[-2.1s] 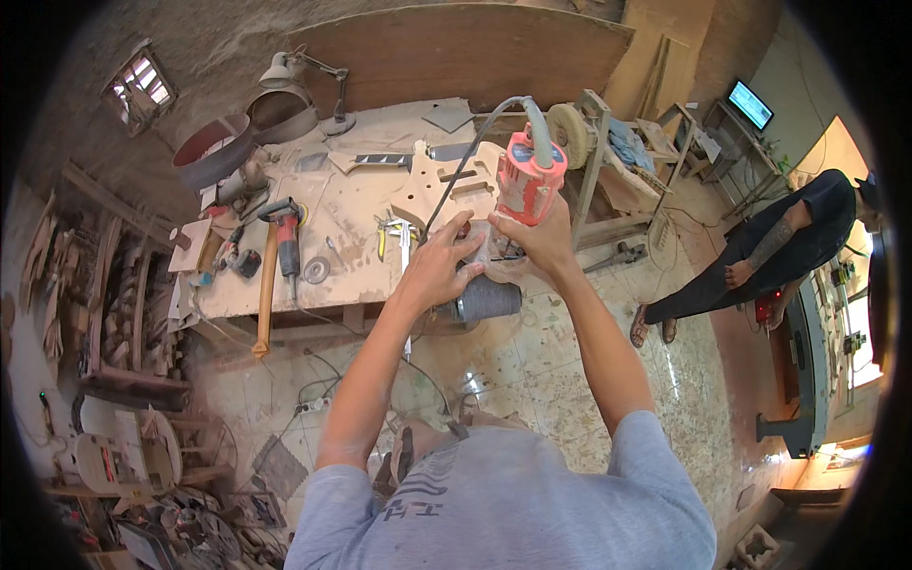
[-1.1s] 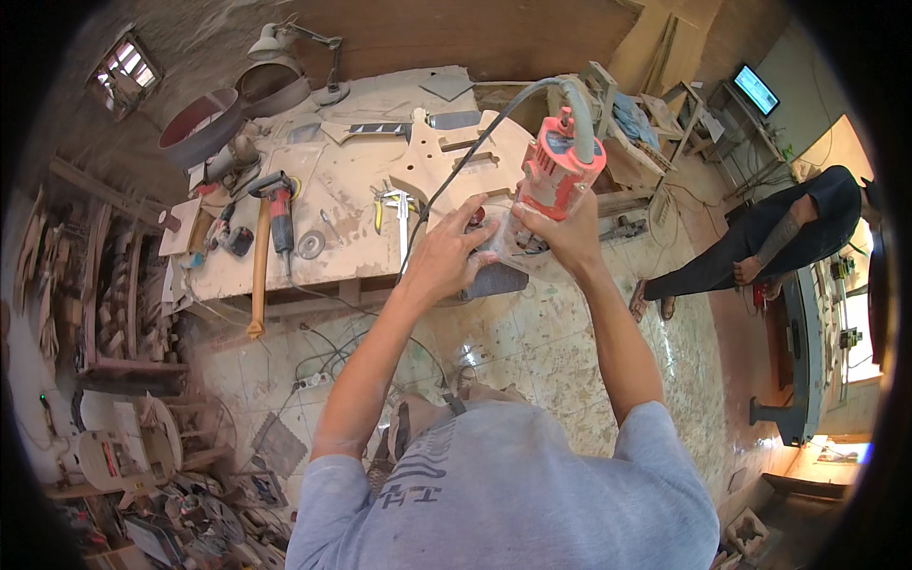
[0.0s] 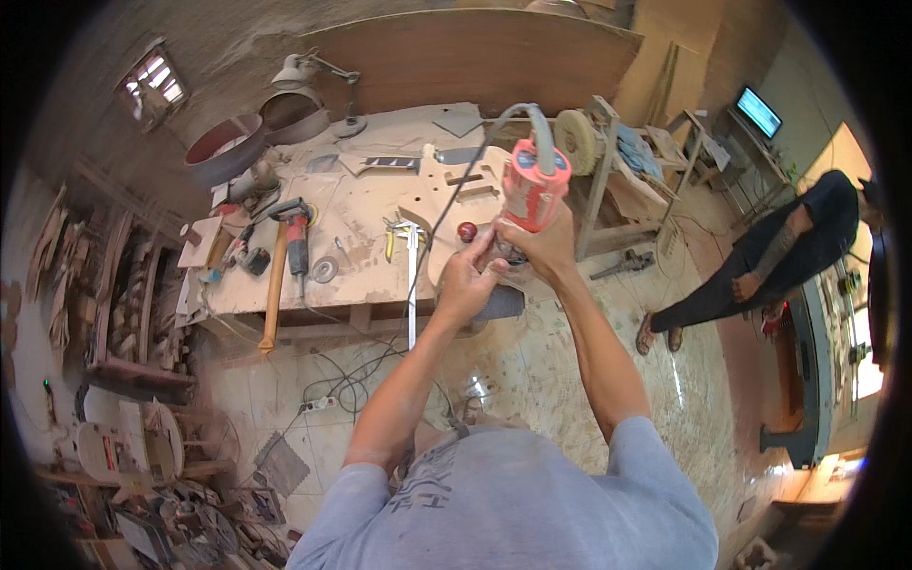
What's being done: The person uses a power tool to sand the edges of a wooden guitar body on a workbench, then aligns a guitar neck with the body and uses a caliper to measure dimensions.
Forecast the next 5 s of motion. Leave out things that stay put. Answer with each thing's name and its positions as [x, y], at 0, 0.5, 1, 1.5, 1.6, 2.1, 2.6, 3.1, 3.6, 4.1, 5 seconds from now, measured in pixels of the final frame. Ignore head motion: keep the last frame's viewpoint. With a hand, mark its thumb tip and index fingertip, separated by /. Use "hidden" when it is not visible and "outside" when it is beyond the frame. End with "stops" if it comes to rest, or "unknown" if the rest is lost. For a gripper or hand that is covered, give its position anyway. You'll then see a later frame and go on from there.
red trim router: [533, 195] [548, 191] [453, 241] [280, 308] [253, 325] [255, 286] [299, 268] [378, 237] [387, 241] [376, 237] [376, 237]
black router power cord: [456, 192] [456, 192] [456, 192] [456, 192] [318, 282] [247, 316] [285, 339] [311, 375] [253, 343] [306, 367] [340, 451]
left hand: [509, 261]/[490, 225] [498, 231]/[507, 215] [410, 257]/[445, 259] [277, 316]/[271, 322] [288, 328]/[278, 316] [261, 333]/[259, 342] [305, 383]/[307, 391] [266, 481]/[273, 488] [222, 433]/[225, 441] [278, 392]/[290, 386] [293, 488]/[296, 484]
right hand: [498, 225]/[514, 198] [510, 220]/[527, 193] [426, 276]/[442, 230] [301, 355]/[296, 313] [278, 364]/[267, 319] [276, 323]/[265, 292] [306, 298]/[303, 289] [371, 238]/[376, 241] [381, 243]/[405, 244] [313, 428]/[305, 414] [375, 370]/[387, 386]

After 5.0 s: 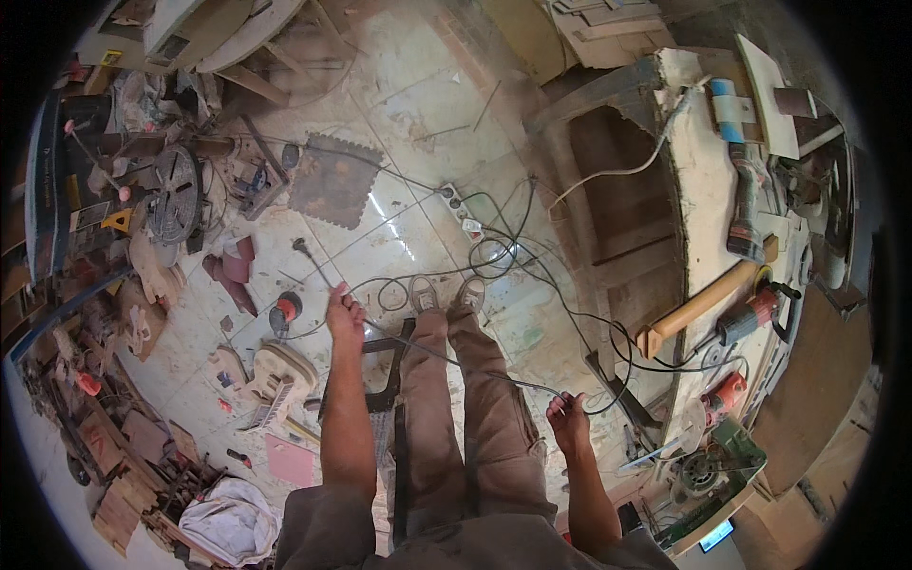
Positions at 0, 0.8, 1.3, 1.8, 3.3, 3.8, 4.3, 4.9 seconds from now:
red trim router: [724, 396] hidden hidden hidden [725, 397] outside outside [702, 564]
black router power cord: [456, 363] [488, 277] [503, 292] [488, 296] [692, 346] [562, 404] [751, 516] [715, 558]
left hand: [338, 285]/[348, 286] [481, 308]/[472, 296] [484, 306]/[477, 298] [481, 307]/[476, 298] [409, 410]/[402, 400] [589, 464]/[593, 452] [699, 558]/[726, 551] [681, 523]/[698, 510]
right hand: [584, 392]/[560, 392] [468, 225]/[477, 233] [479, 215]/[489, 213] [472, 213]/[480, 213] [713, 373]/[704, 367] outside/[677, 556] outside [692, 563]/[711, 561]

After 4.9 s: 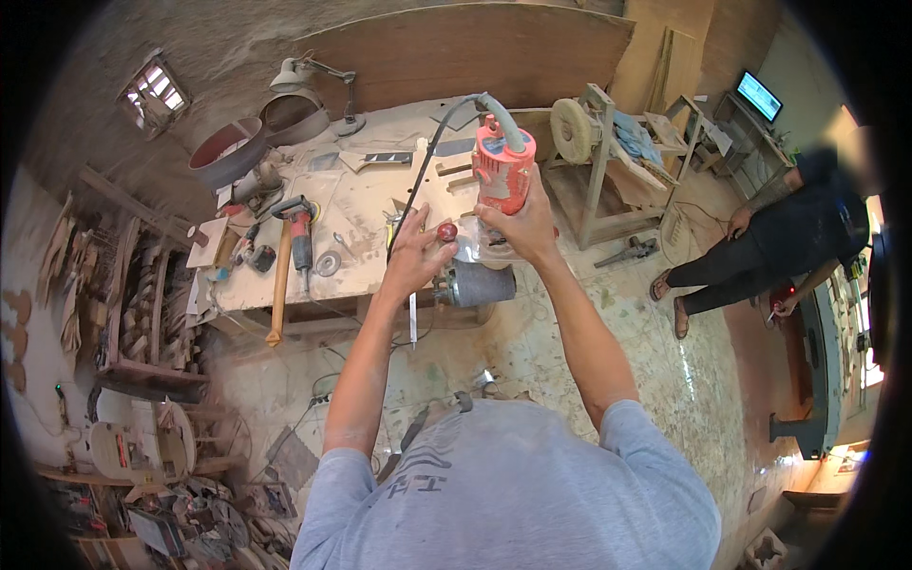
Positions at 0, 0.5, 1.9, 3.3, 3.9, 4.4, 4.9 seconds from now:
red trim router: [502, 174] [506, 178] [510, 173] [524, 182] [531, 188] [534, 186] [528, 179]
left hand: [455, 249]/[449, 225] [474, 206]/[457, 162] [501, 117]/[506, 117] [474, 245]/[469, 212] [476, 254]/[471, 222] [475, 253]/[472, 221] [473, 241]/[469, 210]
right hand: [479, 207]/[505, 155] [480, 212]/[496, 171] [485, 209]/[498, 174] [494, 215]/[508, 182] [499, 224]/[515, 192] [499, 222]/[516, 193] [497, 214]/[512, 187]

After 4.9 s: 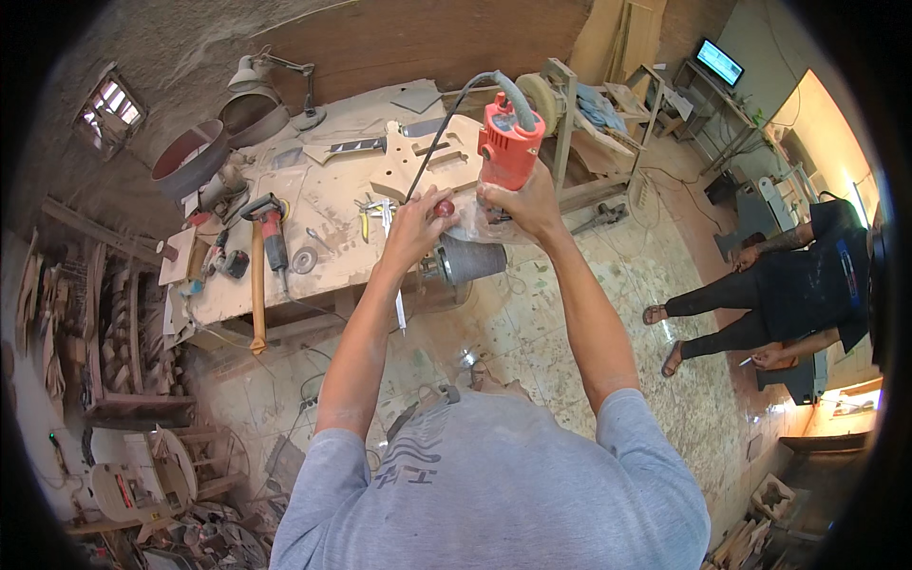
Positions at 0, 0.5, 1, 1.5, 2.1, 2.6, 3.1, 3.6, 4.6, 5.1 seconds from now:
red trim router: [507, 152] [500, 141] [494, 139] [491, 138] [481, 140] [470, 142] [466, 142] [472, 147] stops
left hand: [456, 220]/[448, 189] [450, 209]/[438, 184] [446, 205]/[436, 182] [445, 204]/[434, 183] [435, 209]/[426, 188] [427, 211]/[418, 191] [420, 211]/[409, 193] [421, 214]/[412, 198] stops
right hand: [481, 189]/[493, 161] [476, 177]/[486, 148] [470, 173]/[482, 147] [467, 176]/[477, 142] [458, 177]/[469, 149] [443, 182]/[459, 143] [437, 182]/[452, 145] [442, 184]/[454, 161] stops

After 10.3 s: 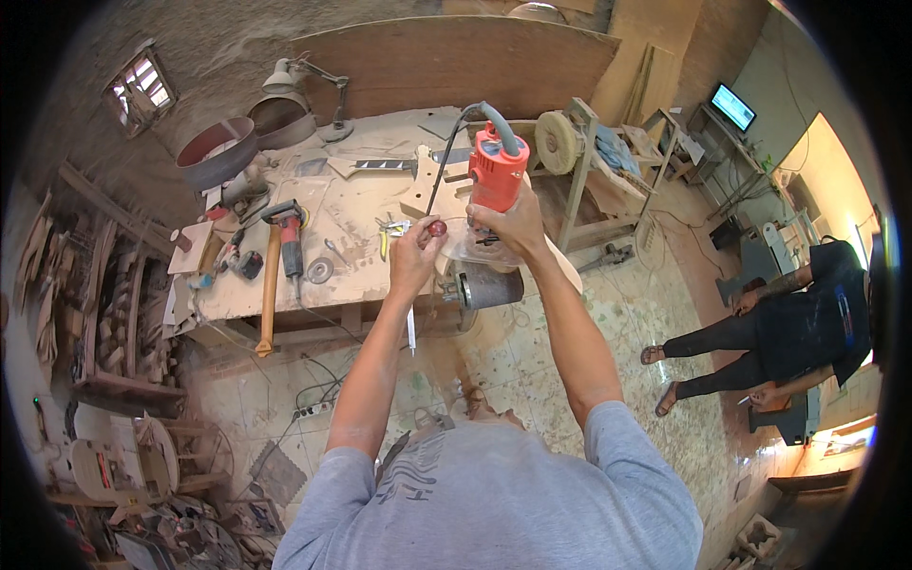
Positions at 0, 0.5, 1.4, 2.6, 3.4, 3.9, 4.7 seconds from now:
red trim router: [497, 174] [502, 173] [525, 171] stops
left hand: [443, 236]/[435, 219] [450, 235]/[441, 217] [470, 236]/[457, 217] stops
right hand: [471, 209]/[484, 177] [476, 207]/[490, 180] [500, 207]/[505, 179] [503, 206]/[510, 177] stops

